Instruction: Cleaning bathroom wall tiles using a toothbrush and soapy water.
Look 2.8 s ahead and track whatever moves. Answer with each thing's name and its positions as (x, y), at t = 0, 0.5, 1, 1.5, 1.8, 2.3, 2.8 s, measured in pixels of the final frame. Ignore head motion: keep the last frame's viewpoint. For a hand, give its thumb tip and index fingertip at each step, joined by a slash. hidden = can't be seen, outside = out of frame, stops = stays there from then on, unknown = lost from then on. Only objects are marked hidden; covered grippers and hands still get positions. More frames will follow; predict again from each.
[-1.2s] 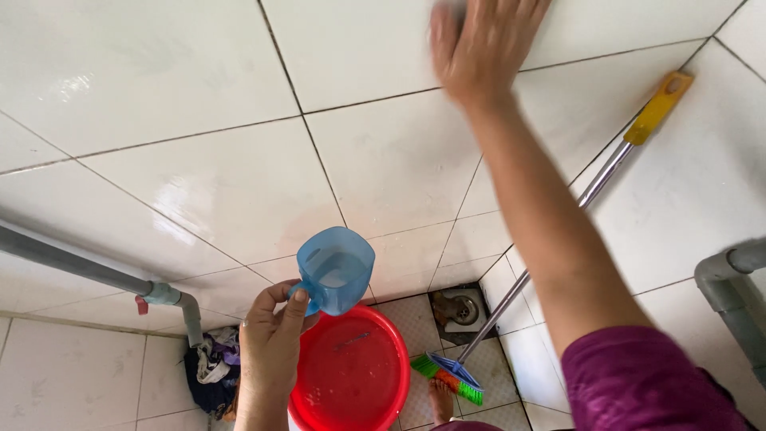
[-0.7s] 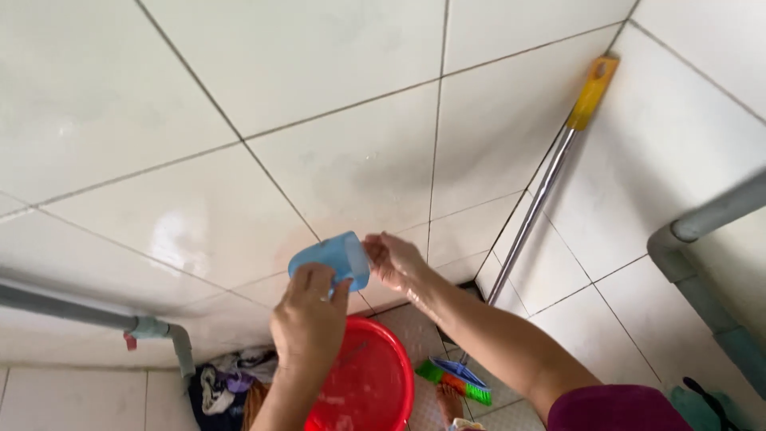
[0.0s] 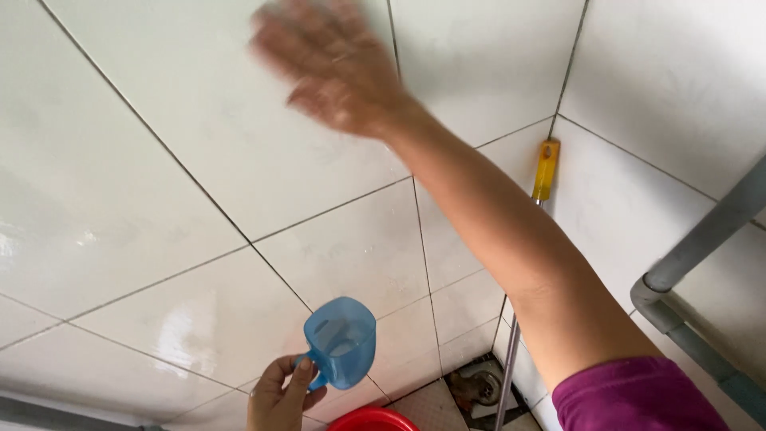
blue plastic cup with handle: (341, 342) (336, 338) (386, 302) (434, 316) (423, 320) (434, 305) (424, 295)
left hand: (302, 358)/(308, 363) (297, 351)/(302, 356) (335, 311)/(347, 311) (373, 306)/(391, 308) (393, 300)/(408, 301) (242, 246)/(212, 265) (236, 251)/(188, 263)
right hand: (282, 93)/(259, 42) (343, 194)/(342, 151) (415, 332)/(415, 221) (454, 354)/(417, 272) (438, 330)/(397, 281) (441, 353)/(426, 256) (440, 342)/(407, 254)

